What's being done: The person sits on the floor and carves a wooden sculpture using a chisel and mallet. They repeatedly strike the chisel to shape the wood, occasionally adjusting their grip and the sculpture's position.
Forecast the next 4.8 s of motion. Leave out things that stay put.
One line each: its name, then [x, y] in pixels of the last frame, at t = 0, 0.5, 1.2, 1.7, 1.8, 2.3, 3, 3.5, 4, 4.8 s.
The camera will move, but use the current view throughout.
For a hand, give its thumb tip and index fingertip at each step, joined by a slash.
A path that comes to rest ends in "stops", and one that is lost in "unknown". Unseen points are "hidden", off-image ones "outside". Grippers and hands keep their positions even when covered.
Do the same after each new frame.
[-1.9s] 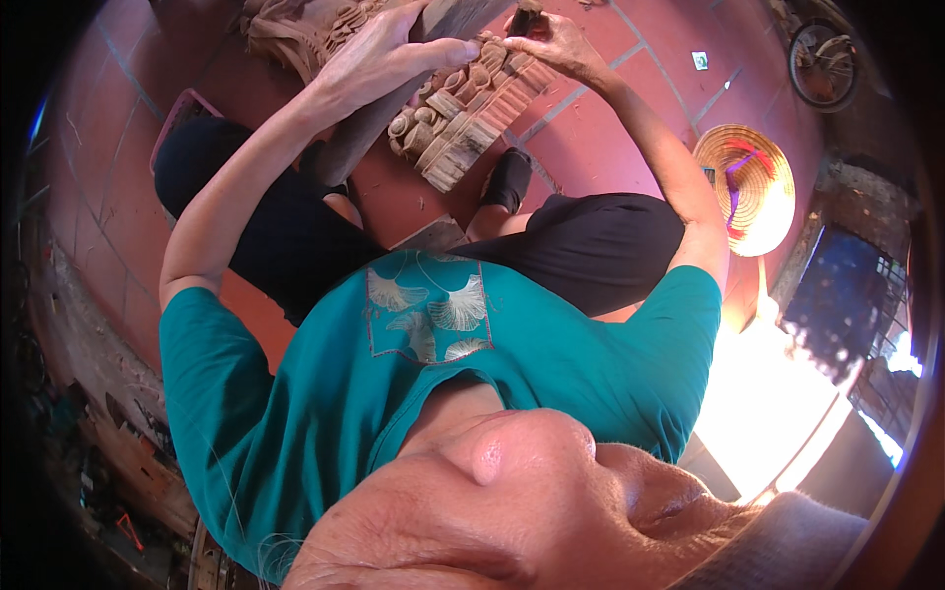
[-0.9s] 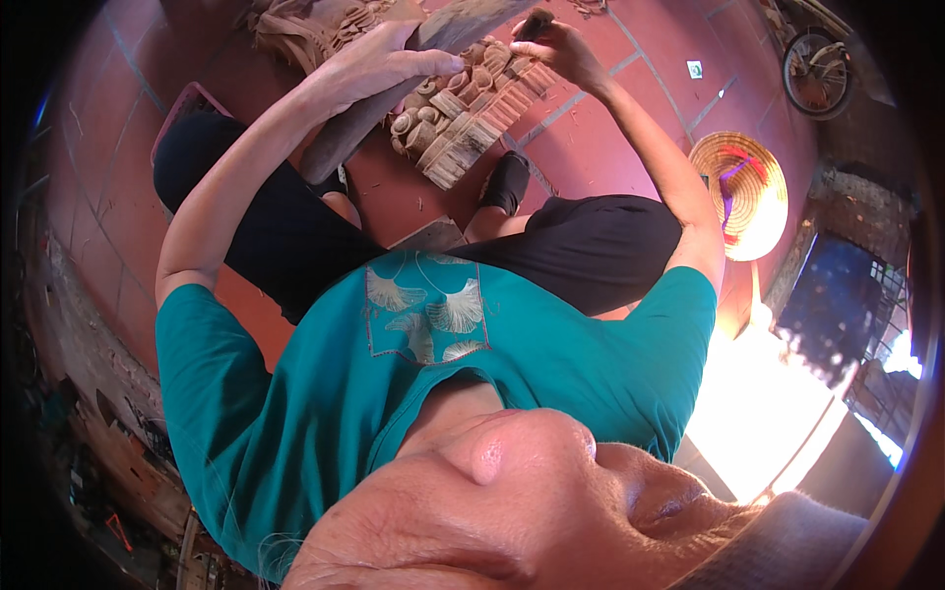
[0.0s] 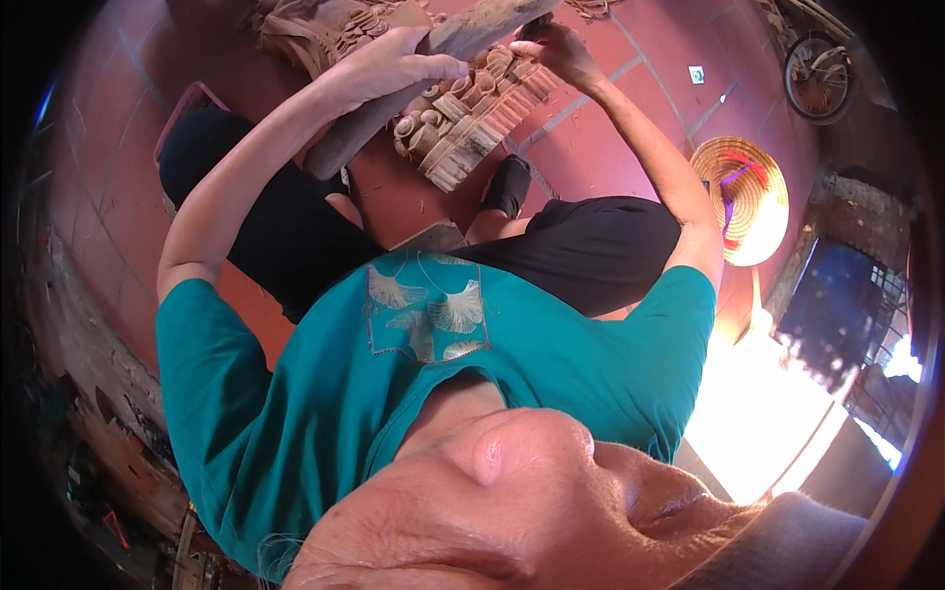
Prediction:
long wooden mallet: [422, 71] [406, 70] [440, 98] [410, 92] [412, 89] [427, 101] [415, 97] stops
dark-handled chisel: [532, 31] [511, 39] [521, 49] [507, 44] [503, 47] [495, 58] [533, 32] [519, 41] [509, 49] [502, 51]
left hand: [465, 67]/[444, 56] [458, 66]/[433, 51] [461, 112]/[448, 107] [436, 101]/[426, 100] [438, 102]/[427, 95] [452, 120]/[437, 100] [439, 111]/[429, 106] [448, 118]/[431, 113] [444, 116]/[430, 103] [450, 111]/[438, 100]
right hand: [510, 44]/[514, 38] [494, 58]/[500, 40] [494, 56]/[511, 46] [490, 65]/[498, 46] [490, 64]/[495, 49] [483, 76]/[489, 61] [513, 48]/[517, 34] [498, 63]/[507, 48] [496, 72]/[503, 51] [491, 72]/[494, 52]

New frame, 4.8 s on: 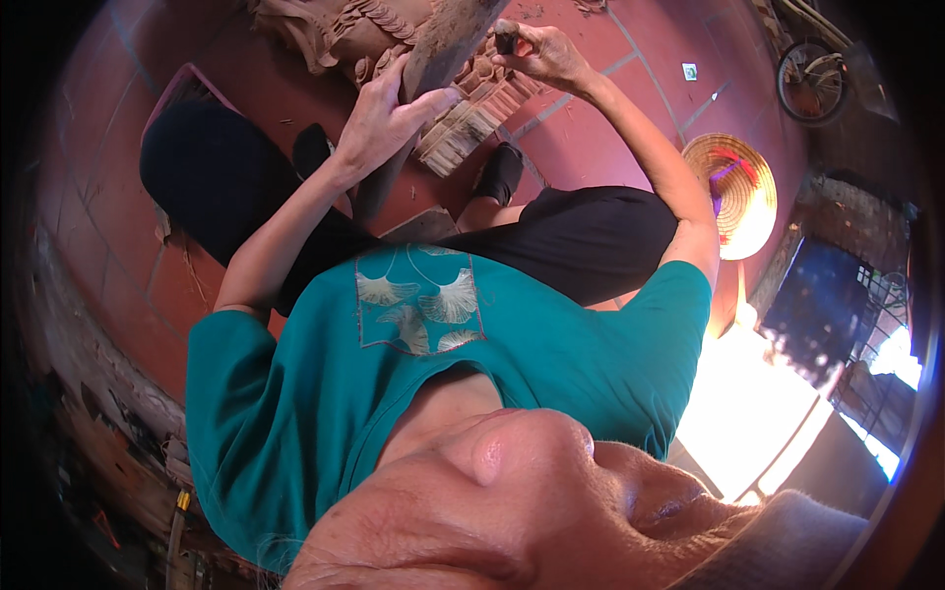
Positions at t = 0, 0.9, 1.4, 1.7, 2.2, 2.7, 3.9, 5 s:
long wooden mallet: [425, 77] [438, 79] [432, 68] [429, 76] [418, 85] [428, 99] [439, 108] [440, 90]
dark-handled chisel: [505, 41] [519, 37] [514, 32] [529, 26] [504, 47] [497, 55] [507, 59] [513, 44]
left hand: [455, 94]/[442, 84] [463, 98]/[446, 84] [461, 89]/[445, 77] [453, 96]/[437, 91] [443, 102]/[424, 93] [446, 120]/[433, 109] [456, 128]/[438, 113] [457, 116]/[444, 91]
right hand: [493, 61]/[497, 41] [503, 54]/[509, 36] [499, 53]/[510, 38] [510, 45]/[519, 34] [492, 66]/[490, 43] [488, 74]/[499, 58] [490, 73]/[503, 61] [498, 63]/[507, 48]

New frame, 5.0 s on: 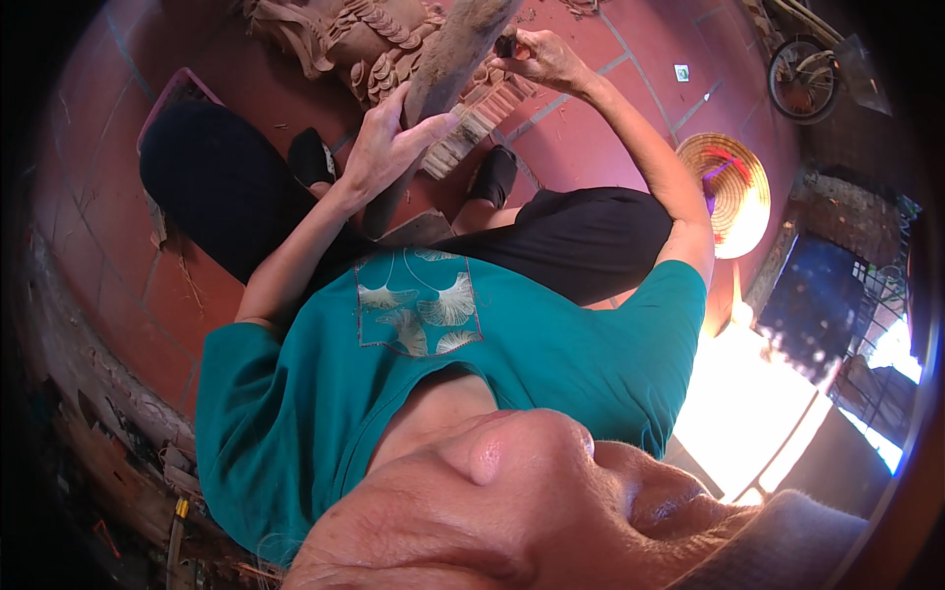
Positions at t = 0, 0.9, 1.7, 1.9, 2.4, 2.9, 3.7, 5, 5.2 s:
long wooden mallet: [434, 91] [418, 89] [444, 80] [434, 65] [446, 64] [447, 51] outside [378, 41] [393, 38]
dark-handled chisel: [505, 46] [527, 26] [510, 38] [534, 26] [534, 28] [512, 20] [500, 2] [552, 38] [564, 43]
left hand: [452, 117]/[438, 93] [442, 107]/[430, 106] [466, 94]/[448, 98] [455, 81]/[440, 88] [471, 78]/[457, 84] [466, 68]/[451, 78] [492, 12]/[468, 19] [406, 46]/[399, 48] [415, 55]/[403, 54]
right hand: [491, 65]/[500, 49] [507, 45]/[520, 33] [499, 52]/[502, 39] [515, 39]/[522, 31] [519, 41]/[518, 33] [498, 42]/[511, 35] [486, 26]/[492, 20] [557, 15]/[558, 25] [564, 19]/[568, 30]

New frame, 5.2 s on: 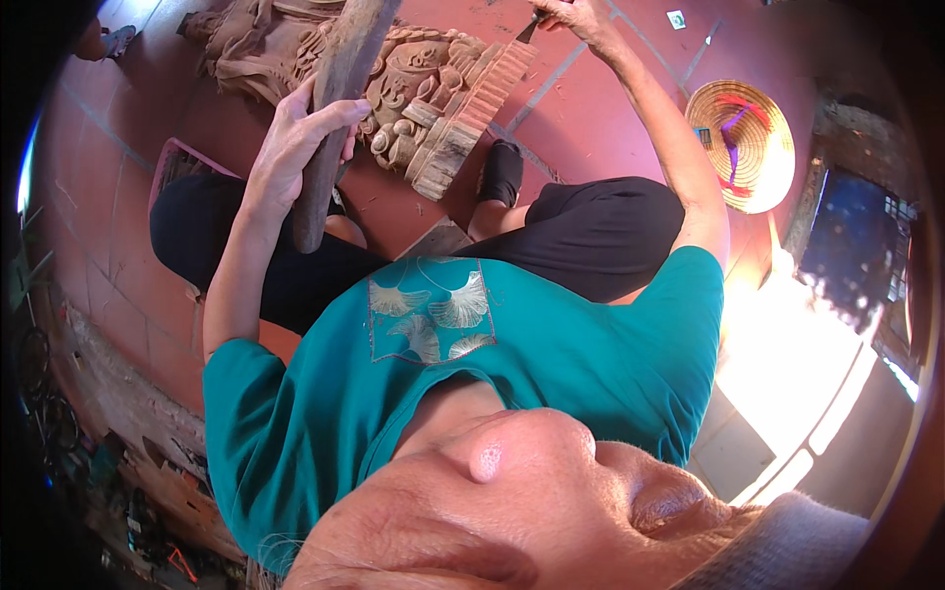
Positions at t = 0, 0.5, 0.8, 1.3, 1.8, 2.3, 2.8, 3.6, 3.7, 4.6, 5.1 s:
long wooden mallet: [338, 88] [344, 63] [361, 32] [392, 4] [464, 5] [463, 4] [464, 13] [441, 12] [445, 16] [477, 19] [476, 17]
dark-handled chisel: [534, 22] [533, 10] [539, 2] [543, 2] [545, 9] [540, 3] [537, 8] [549, 6] [548, 7] [538, 19] [539, 14]
left hand: [364, 102]/[356, 97] [395, 61]/[379, 48] [425, 16]/[408, 8] [446, 1]/outside [511, 7]/outside outside outside outside outside [523, 17]/outside [535, 9]/outside

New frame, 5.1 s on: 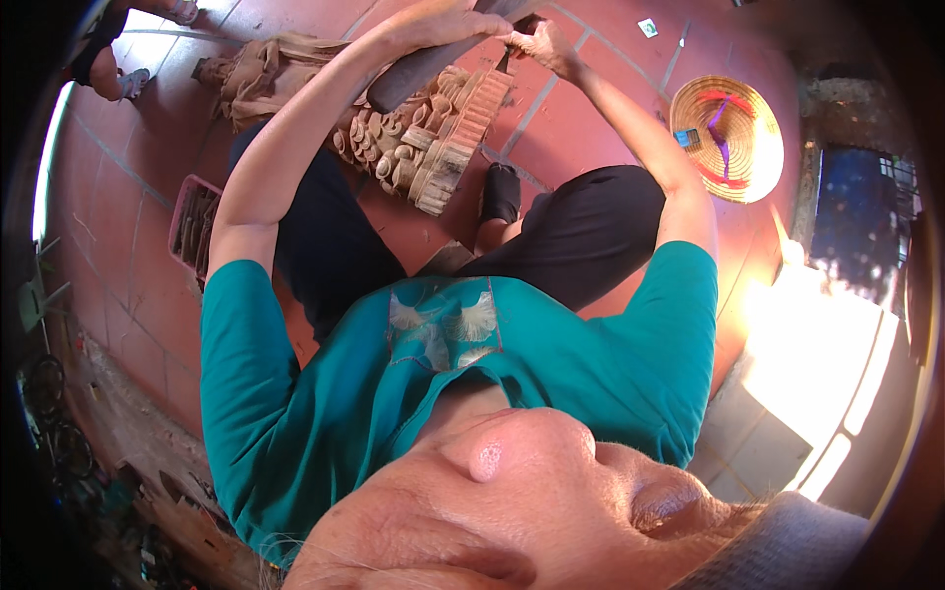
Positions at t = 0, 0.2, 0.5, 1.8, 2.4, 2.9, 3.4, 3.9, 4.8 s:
long wooden mallet: [455, 46] [457, 47] [452, 49] [449, 54] [457, 54] [457, 49] [438, 50] [457, 57] [421, 52]
left hand: [503, 31]/[506, 0] [506, 22]/outside [506, 17]/outside [502, 32]/outside [502, 40]/[496, 10] [506, 46]/[496, 22] [494, 23]/outside [506, 45]/[492, 8] [474, 25]/outside
right hand: [495, 38]/[503, 40] [496, 35]/[505, 43] [495, 35]/[504, 43] [504, 34]/[511, 42] [501, 39]/[511, 43] [501, 39]/[506, 39] [513, 42]/[520, 43] [505, 42]/[514, 42] [512, 48]/[518, 48]

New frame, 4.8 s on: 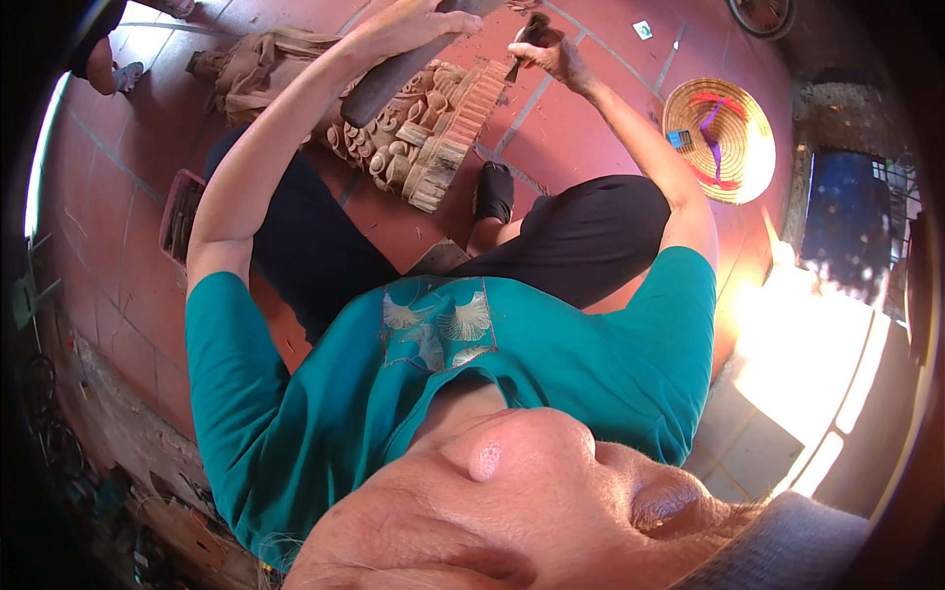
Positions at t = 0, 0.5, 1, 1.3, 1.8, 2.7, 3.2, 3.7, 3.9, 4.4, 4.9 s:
long wooden mallet: [421, 47] [389, 63] [409, 56] [415, 59] [387, 61] [381, 68] [398, 138] [413, 154] stops
dark-handled chisel: [527, 41] [510, 37] [524, 40] [525, 48] [521, 38] [524, 35] [489, 47] [505, 50] [515, 52] [507, 57] [503, 60]
left hand: [475, 21]/outside [440, 33]/[429, 6] [441, 52]/[434, 34] [446, 57]/[433, 27] [419, 59]/[404, 28] [408, 64]/[394, 38] [413, 115]/[413, 102] [426, 147]/[412, 126] stops
right hand: [510, 46]/[515, 47] [490, 45]/[503, 37] [497, 46]/[510, 33] [508, 46]/[513, 47] [506, 39]/[511, 31] [510, 43]/[512, 36] [484, 64]/[494, 49] [498, 71]/[500, 62] [507, 71]/[509, 64] [514, 67]/[519, 60] [512, 65]/[516, 57]

